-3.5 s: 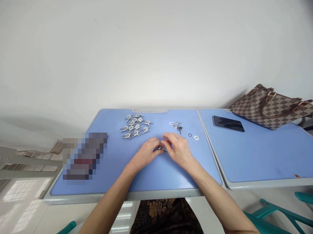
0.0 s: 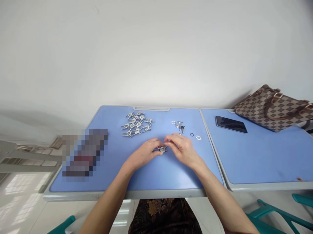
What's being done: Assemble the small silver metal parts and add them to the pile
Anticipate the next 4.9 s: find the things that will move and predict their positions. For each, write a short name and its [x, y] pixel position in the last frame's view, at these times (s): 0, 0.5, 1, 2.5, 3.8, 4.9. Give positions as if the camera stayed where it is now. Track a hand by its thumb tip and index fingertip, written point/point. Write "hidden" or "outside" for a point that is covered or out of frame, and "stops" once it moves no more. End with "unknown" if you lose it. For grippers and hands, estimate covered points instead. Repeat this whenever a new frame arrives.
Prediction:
right hand: [167, 142]/[164, 144] [167, 140]/[166, 143] [167, 142]/[166, 143] [164, 140]/[164, 142] [160, 147]/[158, 148] [160, 143]/[160, 146]

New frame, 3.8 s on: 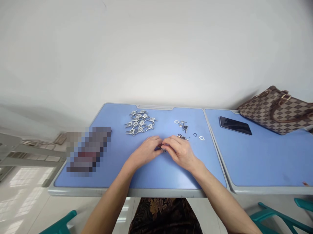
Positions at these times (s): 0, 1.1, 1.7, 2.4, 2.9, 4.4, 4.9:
silver pronged metal assembly: [162, 149] [163, 148] [164, 147] [164, 148] [164, 149] [151, 134] [147, 129]
small thin screwdriver: hidden hidden hidden [167, 143] [172, 141] [203, 129] hidden
left hand: [164, 148]/[163, 150] [166, 149]/[166, 149] [165, 149]/[165, 150] [164, 149]/[165, 151] [164, 150]/[166, 150] [149, 135]/[151, 134] [145, 131]/[148, 127]
right hand: [164, 145]/[161, 146] [164, 142]/[164, 145] [167, 143]/[159, 137] [169, 140]/[166, 141] [174, 138]/[171, 138] [216, 119]/[213, 118] [197, 130]/[196, 128]

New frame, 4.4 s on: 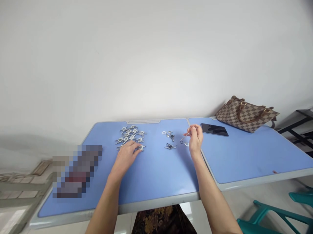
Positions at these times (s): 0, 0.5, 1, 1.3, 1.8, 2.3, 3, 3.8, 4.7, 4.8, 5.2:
pronged metal part with dark center: [170, 147] [170, 147] [169, 151] [158, 159] [153, 162] stops
black rubber ring: [167, 145] [167, 145] [167, 145] [167, 145] [167, 145] [167, 145] [167, 145] hidden [161, 152] [158, 153] [153, 157]
small silver metal insert: hidden hidden hidden hidden hidden hidden [165, 140] [154, 161] stops
left hand: [140, 149]/[142, 147] [136, 146]/[138, 141] [145, 147]/[149, 146] [151, 151]/[155, 151] [148, 150]/[151, 150] [148, 149]/[151, 149] [151, 165]/[154, 158] [152, 165]/[154, 161] [152, 155]/[152, 154] [152, 157]/[152, 156] [152, 163]/[155, 161]
right hand: [193, 127]/[191, 127] [181, 138]/[180, 137] [178, 152]/[176, 154] [168, 159]/[166, 162] [179, 138]/[177, 140] [185, 132]/[182, 132] [169, 138]/[168, 140] [158, 161]/[158, 163] [165, 154]/[165, 154] [163, 155]/[163, 156] [159, 160]/[158, 162]

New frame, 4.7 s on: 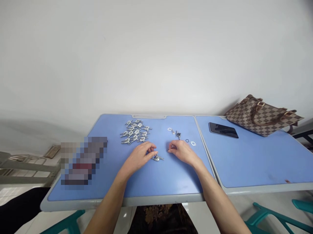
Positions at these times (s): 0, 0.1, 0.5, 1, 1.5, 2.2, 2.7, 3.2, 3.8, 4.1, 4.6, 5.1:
black rubber ring: [168, 151] [166, 152] [161, 157] [159, 156] hidden hidden hidden hidden hidden hidden hidden hidden
black rubber ring: [187, 140] [187, 140] [187, 140] [187, 140] [187, 140] [187, 140] [187, 140] [187, 140] [187, 140] [187, 140] [187, 140] [182, 144]
left hand: [156, 152]/[156, 151] [156, 154]/[156, 152] [156, 160]/[159, 158] [156, 159]/[159, 159] [156, 159]/[158, 158] [158, 157]/[159, 160] [155, 159]/[158, 159] [157, 162]/[160, 160] [150, 146]/[152, 146] stops
right hand: [170, 151]/[169, 152] [167, 152]/[167, 153] [163, 157]/[162, 159] [163, 155]/[162, 157] [161, 154]/[156, 156] [162, 158]/[161, 160] [163, 159]/[162, 160] [170, 147]/[170, 149] [185, 131]/[185, 133] [188, 131]/[183, 131] [189, 141]/[187, 139] [194, 144]/[195, 140]

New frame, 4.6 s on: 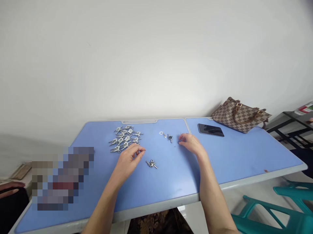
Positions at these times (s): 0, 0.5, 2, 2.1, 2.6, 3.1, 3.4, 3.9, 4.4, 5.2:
silver flat ring plate: hidden [185, 145] [154, 154] [154, 155] [154, 156] [153, 153] [154, 156] [157, 157] [156, 163] [154, 164]
left hand: [143, 152]/[145, 154] [143, 151]/[145, 153] [152, 154]/[153, 159] [152, 154]/[153, 159] [153, 156]/[153, 160] [153, 155]/[153, 152] [153, 155]/[153, 155] [151, 157]/[152, 153] [150, 167]/[154, 164] [154, 167]/[155, 164]
right hand: [181, 143]/[180, 141] [186, 146]/[187, 142] [156, 155]/[152, 155] [155, 156]/[153, 155] [156, 158]/[155, 158] [155, 154]/[156, 153] [157, 157]/[153, 154] [160, 159]/[157, 157] [159, 165]/[157, 164] [161, 169]/[162, 166]

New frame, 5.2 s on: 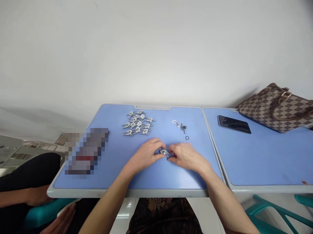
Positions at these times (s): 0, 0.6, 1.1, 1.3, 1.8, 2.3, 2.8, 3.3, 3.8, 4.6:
tiny screw: hidden hidden hidden hidden hidden hidden [185, 139] [168, 150] [165, 151] [167, 150]
right hand: [171, 158]/[172, 155] [169, 156]/[170, 159] [170, 156]/[173, 157] [171, 155]/[173, 157] [171, 155]/[173, 157] [192, 135]/[190, 137] [189, 138]/[187, 140] [169, 149]/[169, 151] [167, 151]/[166, 153] [168, 150]/[169, 152]

